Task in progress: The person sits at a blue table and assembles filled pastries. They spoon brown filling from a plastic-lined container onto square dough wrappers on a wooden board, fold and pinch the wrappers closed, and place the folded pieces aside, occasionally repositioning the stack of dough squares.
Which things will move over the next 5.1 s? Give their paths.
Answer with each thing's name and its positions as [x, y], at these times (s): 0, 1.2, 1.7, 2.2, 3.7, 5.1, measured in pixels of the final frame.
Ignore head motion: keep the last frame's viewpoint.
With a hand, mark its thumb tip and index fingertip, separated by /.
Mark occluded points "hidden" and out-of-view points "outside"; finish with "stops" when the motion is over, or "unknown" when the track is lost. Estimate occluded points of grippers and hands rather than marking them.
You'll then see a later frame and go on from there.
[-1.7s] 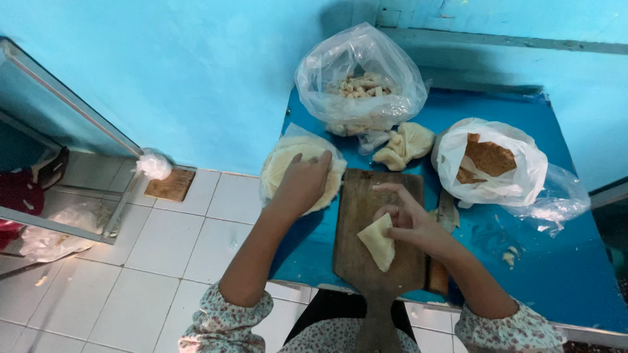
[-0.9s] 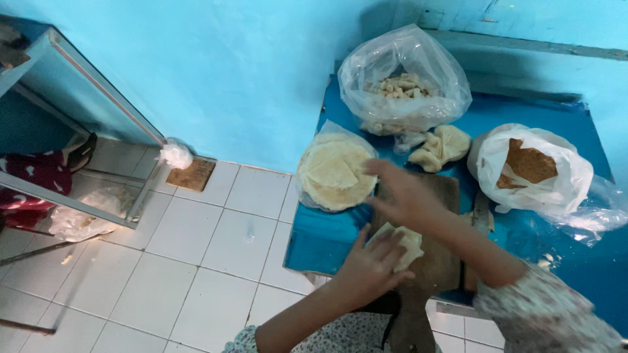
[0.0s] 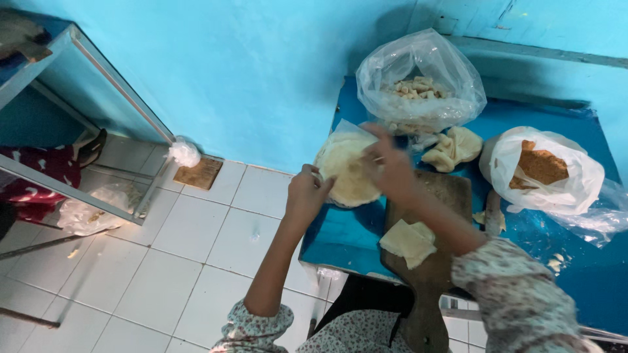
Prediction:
stack of round dough wrappers: [350, 169] [455, 191] [469, 228] [478, 221] [391, 168] [356, 165]
clear plastic bag of dough wrappers: [350, 165] [351, 160] [371, 168] [369, 180] [389, 180] [355, 166]
left hand: [337, 177]/[318, 169] [354, 193]/[359, 176] [343, 131]/[338, 132] [381, 194]/[382, 176] [467, 234]/[473, 220] [336, 170]/[331, 139]
right hand: [362, 160]/[364, 127] [471, 201]/[484, 162] [485, 238]/[501, 194] [492, 233]/[494, 208] [402, 190]/[392, 176] [395, 183]/[419, 143]

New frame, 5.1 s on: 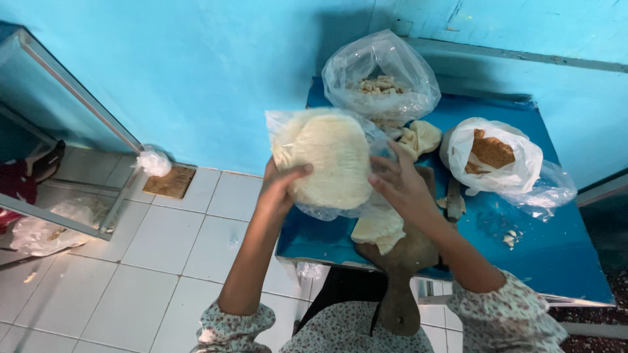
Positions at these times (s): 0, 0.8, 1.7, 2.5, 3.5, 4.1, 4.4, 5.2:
clear plastic bag of dough wrappers: [329, 163] [328, 155] [320, 151] stops
thick wedge of dough wrappers: [389, 238] [365, 233] [386, 143] [326, 163] stops
thin wedge-shaped dough wrapper: [373, 228] hidden [384, 238] [398, 172] [391, 177] stops
left hand: [311, 168]/[304, 138] [316, 138]/[296, 106] [373, 236]/[367, 224] [392, 176]/[389, 162] [380, 185]/[379, 175] [379, 180]/[376, 168] [388, 194]/[384, 181] [379, 180]/[382, 176]
right hand: [367, 176]/[386, 138] [367, 257]/[358, 210] [390, 155]/[411, 129] [398, 185]/[419, 146] [393, 191]/[405, 160] [395, 187]/[406, 158] [397, 184]/[410, 158] [394, 187]/[413, 161]

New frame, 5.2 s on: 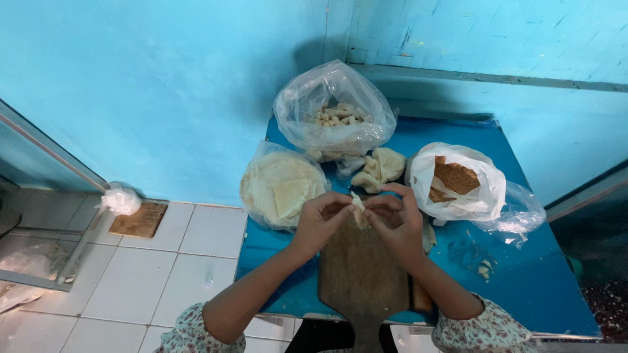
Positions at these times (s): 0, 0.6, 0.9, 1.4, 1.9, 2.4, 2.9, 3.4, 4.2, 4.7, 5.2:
thin wedge-shaped dough wrapper: [358, 210] [351, 209] [347, 214] [327, 196] [320, 190] [329, 195] [346, 215] [324, 190] [307, 177] [308, 197] [308, 197]
thin wedge-shaped dough wrapper: hidden hidden [360, 207] [386, 194] [351, 220] stops
thin wedge-shaped dough wrapper: hidden hidden hidden hidden hidden hidden [369, 215] [352, 226] [361, 224] [363, 231] [364, 232]
left hand: [351, 210]/[354, 204] [353, 209]/[346, 195] [350, 215]/[342, 191] [322, 193]/[315, 174] [317, 187]/[307, 169] [323, 195]/[319, 175] [344, 210]/[340, 191] [319, 186]/[311, 170] [327, 192]/[317, 173] [353, 231]/[354, 209] [356, 237]/[357, 214]
right hand: [367, 216]/[383, 188] [380, 208]/[388, 185] [376, 211]/[384, 187] [410, 196]/[425, 176] [368, 235]/[362, 206] [371, 214]/[373, 196] [375, 215]/[385, 189] [365, 252]/[350, 229] [373, 225]/[368, 203] [373, 235]/[373, 209] [376, 234]/[377, 208]

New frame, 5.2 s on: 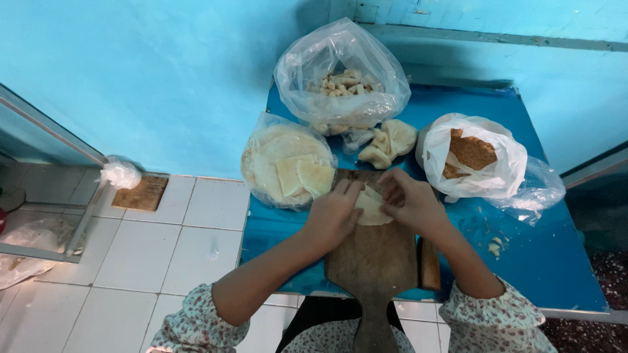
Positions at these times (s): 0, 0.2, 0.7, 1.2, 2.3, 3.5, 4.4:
thin wedge-shaped dough wrapper: [315, 176] [315, 176] [325, 174] [364, 193] [379, 203] [368, 217] [368, 217]
thin wedge-shaped dough wrapper: hidden hidden hidden hidden hidden [302, 168] [386, 279]
left hand: [361, 211]/[363, 188] [339, 202]/[337, 184] [328, 181]/[325, 177] [361, 196]/[358, 194] [359, 188]/[367, 197] [314, 175]/[310, 172] [373, 256]/[378, 235]
right hand: [382, 208]/[384, 183] [383, 196]/[388, 176] [372, 198]/[375, 184] [366, 205]/[381, 179] [402, 201]/[407, 170] [394, 216]/[402, 196] [392, 281]/[378, 225]

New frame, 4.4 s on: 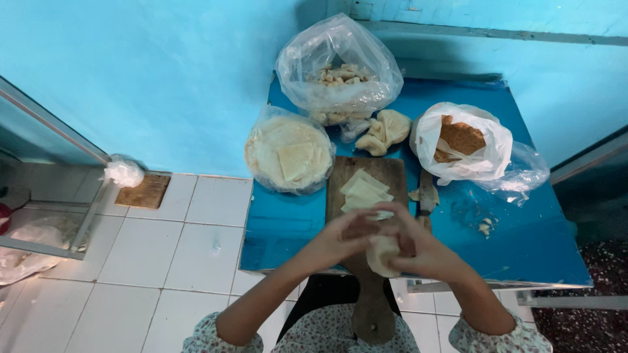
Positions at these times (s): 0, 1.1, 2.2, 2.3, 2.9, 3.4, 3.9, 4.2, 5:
thick wedge of dough wrappers: [296, 160] [294, 161] [331, 219] [325, 220] [291, 223] stops
thin wedge-shaped dough wrapper: [384, 255] [366, 213] stops
thin wedge-shaped dough wrapper: hidden hidden hidden hidden hidden [345, 212] [361, 237] [364, 240] [404, 218]
thin wedge-shaped dough wrapper: hidden hidden hidden hidden hidden [345, 206] [361, 233] [361, 237] [307, 217]
left hand: [372, 241]/[376, 222] [300, 165]/[296, 162] [336, 231]/[334, 225] [321, 224]/[319, 217] [314, 155]/[313, 153] [329, 198]/[335, 195] [362, 233]/[351, 216] [357, 237]/[346, 217] [296, 214]/[287, 201]
right hand: [390, 264]/[376, 212] [385, 217]/[397, 183] [353, 233]/[365, 202] [358, 227]/[368, 200] [374, 225]/[380, 208] [368, 235]/[381, 214] [365, 238]/[393, 217] [372, 238]/[397, 217] [413, 228]/[437, 208]

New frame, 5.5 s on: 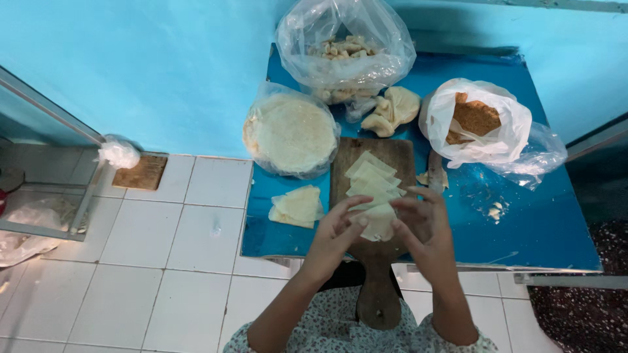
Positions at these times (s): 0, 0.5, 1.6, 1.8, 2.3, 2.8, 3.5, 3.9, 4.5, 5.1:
thin wedge-shaped dough wrapper: [299, 203] [299, 203] [371, 238] [379, 231] [367, 245] [359, 245] [382, 240] stops
left hand: [364, 221]/[371, 200] [365, 225]/[364, 213] [345, 223]/[351, 220] [363, 233]/[349, 208] [345, 244]/[341, 228] [337, 241]/[331, 223] [369, 257]/[368, 238] [373, 258]/[371, 239] [372, 257]/[371, 238] [372, 249]/[365, 224]
right hand: [394, 225]/[413, 193] [388, 211]/[408, 185] [388, 242]/[407, 211] [396, 231]/[415, 201] [428, 234]/[430, 219] [501, 239]/[474, 206] [417, 248]/[385, 230] [400, 240]/[380, 218] [403, 241]/[383, 219] [402, 226]/[389, 200]

